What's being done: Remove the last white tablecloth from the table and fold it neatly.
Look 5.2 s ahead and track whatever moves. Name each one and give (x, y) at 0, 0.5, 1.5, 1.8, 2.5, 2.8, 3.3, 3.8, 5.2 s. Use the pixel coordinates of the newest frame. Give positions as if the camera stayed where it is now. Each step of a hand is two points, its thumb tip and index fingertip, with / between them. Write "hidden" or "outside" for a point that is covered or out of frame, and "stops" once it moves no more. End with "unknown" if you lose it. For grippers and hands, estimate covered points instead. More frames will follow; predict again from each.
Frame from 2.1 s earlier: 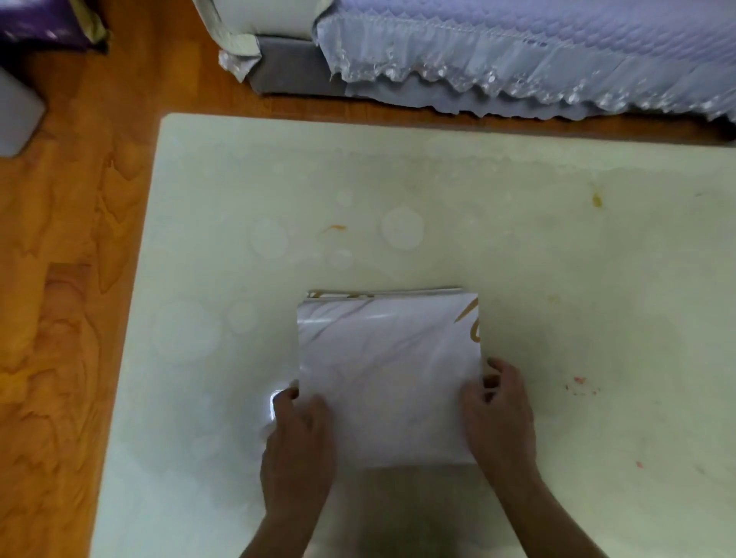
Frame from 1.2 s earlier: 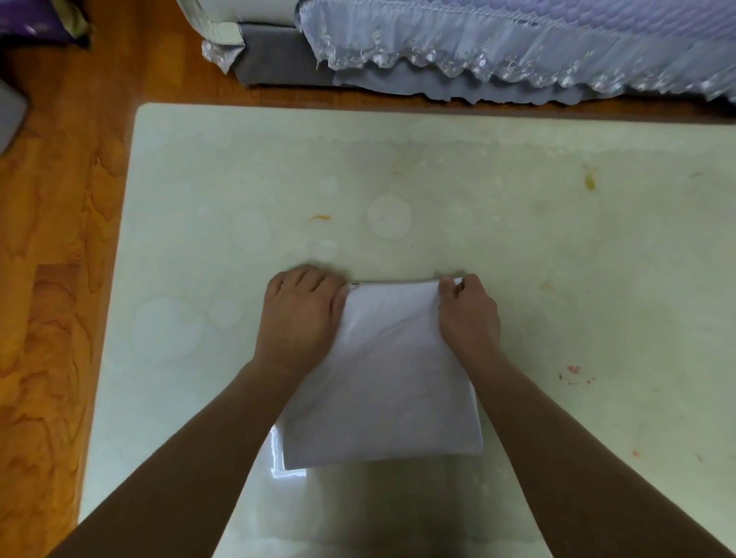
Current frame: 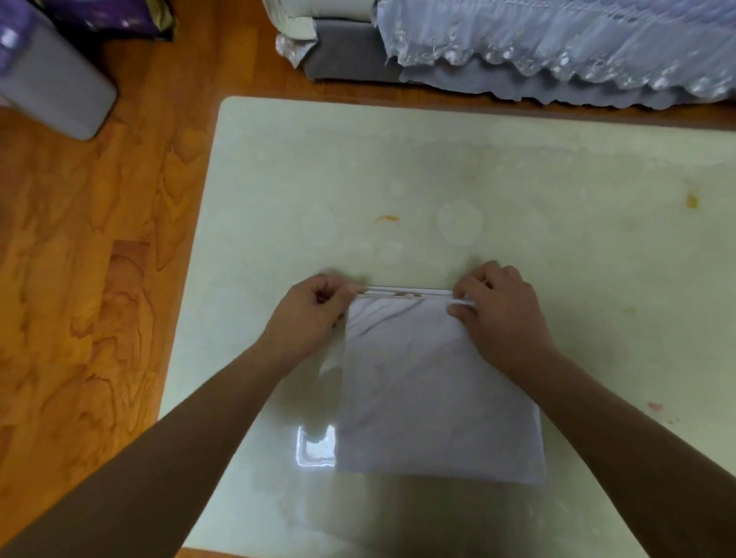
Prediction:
left hand: (351, 286)/(350, 296) (363, 321)/(356, 301) (364, 329)/(369, 337) (351, 337)/(351, 341) (336, 343)/(338, 359) (377, 329)/(367, 289) (387, 299)/(380, 284) (440, 348)/(438, 299) (423, 482)/(420, 398)
right hand: (455, 304)/(462, 295) (431, 308)/(427, 295) (401, 293)/(407, 299) (389, 302)/(401, 302) (377, 304)/(379, 296) (383, 298)/(381, 297) (499, 294)/(500, 294) (497, 298)/(500, 267) (500, 386)/(491, 340)

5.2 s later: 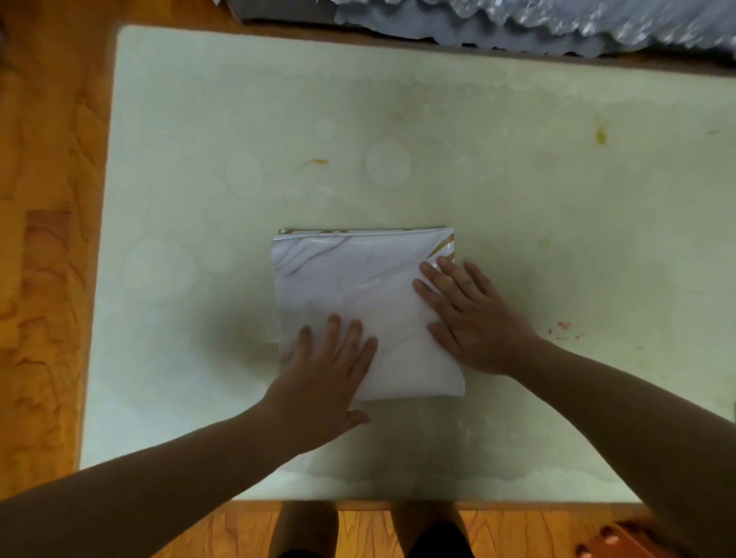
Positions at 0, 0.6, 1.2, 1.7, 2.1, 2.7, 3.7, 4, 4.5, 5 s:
white marble-pattern tablecloth: (368, 313) (366, 313) (371, 305) (369, 299) (365, 279) (370, 261) (381, 262) (376, 258) (368, 258) (371, 261)
left hand: (362, 411)/(357, 337) (341, 400)/(351, 349) (347, 367)/(352, 320) (298, 360)/(295, 321) (283, 297)/(279, 306) (284, 242)/(277, 271) (374, 235)/(367, 203) (361, 214)/(350, 181) (342, 211)/(330, 177) (377, 201)/(366, 172)
right hand: (431, 319)/(422, 278) (417, 405)/(419, 332) (452, 328)/(442, 298) (453, 337)/(434, 298) (447, 285)/(445, 284) (450, 236)/(462, 261) (415, 206)/(426, 209) (413, 218)/(425, 222) (409, 210)/(416, 220) (408, 205)/(413, 217)

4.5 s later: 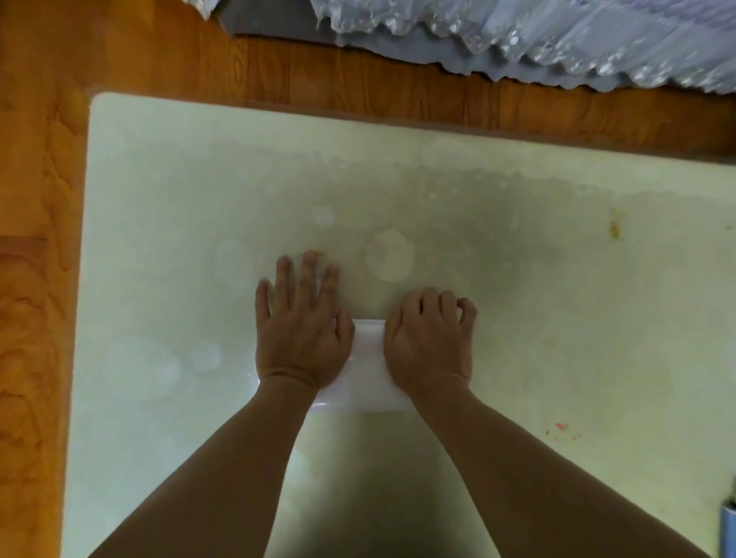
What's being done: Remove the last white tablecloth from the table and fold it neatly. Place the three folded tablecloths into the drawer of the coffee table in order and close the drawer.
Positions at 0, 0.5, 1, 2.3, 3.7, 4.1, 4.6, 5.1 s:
white marble-pattern tablecloth: (366, 364) (368, 364) (382, 364) (374, 371) hidden hidden outside outside
left hand: (339, 310)/(327, 267) (377, 300)/(366, 263) (367, 307)/(357, 271) (315, 355)/(259, 323) unknown
right hand: (410, 312)/(417, 320) (409, 307)/(414, 316) (436, 300)/(441, 310) (444, 331)/(461, 312) unknown

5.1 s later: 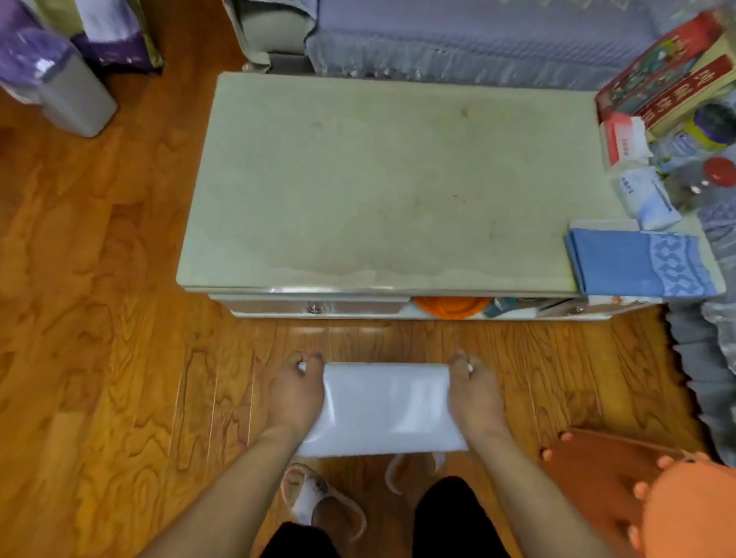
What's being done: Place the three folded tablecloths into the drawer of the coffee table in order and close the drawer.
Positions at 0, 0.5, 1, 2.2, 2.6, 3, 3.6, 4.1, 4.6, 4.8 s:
white marble-pattern tablecloth: (383, 408) (382, 234) (383, 231) (320, 333) (320, 339) (322, 340) (319, 338) stops
white coffee table drawer: (313, 306) (313, 306) (313, 317) (313, 386) stops
left hand: (316, 351)/(324, 365) (309, 323)/(312, 315) (322, 323)/(321, 312) (263, 377)/(264, 377) (309, 353)/(308, 336) (318, 360)/(319, 328) (282, 362)/(307, 329) (306, 359)/(307, 329) (327, 359)/(306, 327) (323, 345)/(305, 330)
right hand: (461, 352)/(450, 366) (438, 237)/(430, 243) (437, 235)/(432, 239) (356, 318)/(355, 317) (352, 323)/(352, 320) (328, 352)/(325, 328) (343, 360)/(328, 333) (337, 361)/(327, 333) (335, 358)/(326, 330) (343, 352)/(334, 330)

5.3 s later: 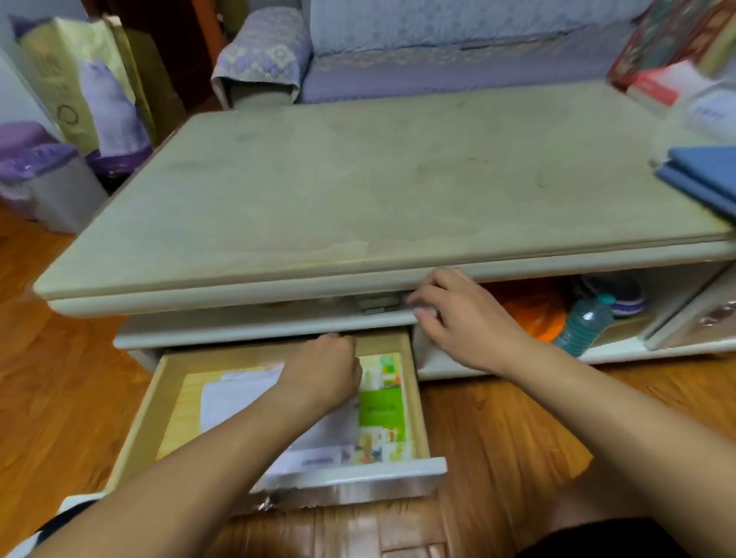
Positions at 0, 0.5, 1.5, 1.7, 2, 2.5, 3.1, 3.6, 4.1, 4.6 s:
white marble-pattern tablecloth: (259, 408) (259, 408) (259, 408) (259, 408) (259, 408) (259, 408) (263, 438) (272, 420) hidden hidden
blue patterned tablecloth: (704, 176) outside (630, 201) (501, 253) (403, 295) (328, 350) (265, 350) (212, 336) (264, 379) (291, 395)
left hand: (349, 356)/(344, 362) (625, 234)/(589, 231) (464, 154)/(490, 187) (380, 251)/(391, 245) (299, 274)/(309, 258) (201, 478)/(213, 435) (198, 495)/(226, 464) (233, 404)/(227, 420) (208, 415)/(198, 423) (216, 396)/(221, 391)
right hand: (417, 309)/(410, 303) outside (491, 227)/(494, 220) (442, 289)/(453, 273) (508, 282)/(484, 288) (400, 322)/(392, 313) (355, 304)/(318, 306) (317, 285)/(275, 289) (352, 342)/(348, 333) (362, 347)/(363, 344)

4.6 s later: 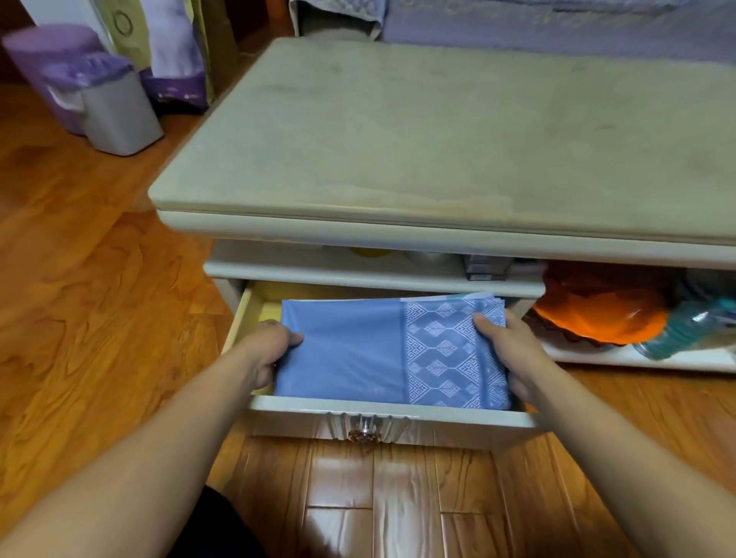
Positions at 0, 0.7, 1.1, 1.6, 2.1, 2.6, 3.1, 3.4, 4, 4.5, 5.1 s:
blue patterned tablecloth: (393, 352) (391, 367) (392, 377) (391, 420) stops
brown and white floral tablecloth: outside outside outside outside outside outside (498, 305) (414, 368) (405, 364) (409, 363) (408, 340)
left hand: (300, 341)/(301, 337) (385, 366)/(377, 328) (381, 376)/(372, 338) (450, 356)/(442, 345) (694, 271)/(728, 198) outside (422, 254)/(429, 251) (351, 345)/(339, 308) (392, 394)/(387, 333) (376, 454)/(411, 377) (384, 427)/(407, 355)
right hand: (471, 314)/(468, 311) (412, 376)/(405, 334) (410, 387)/(405, 346) (563, 301)/(549, 293) outside outside (580, 325)/(550, 284) (490, 362)/(498, 357) (421, 363)/(421, 326) (426, 360)/(420, 324) (427, 380)/(421, 337)

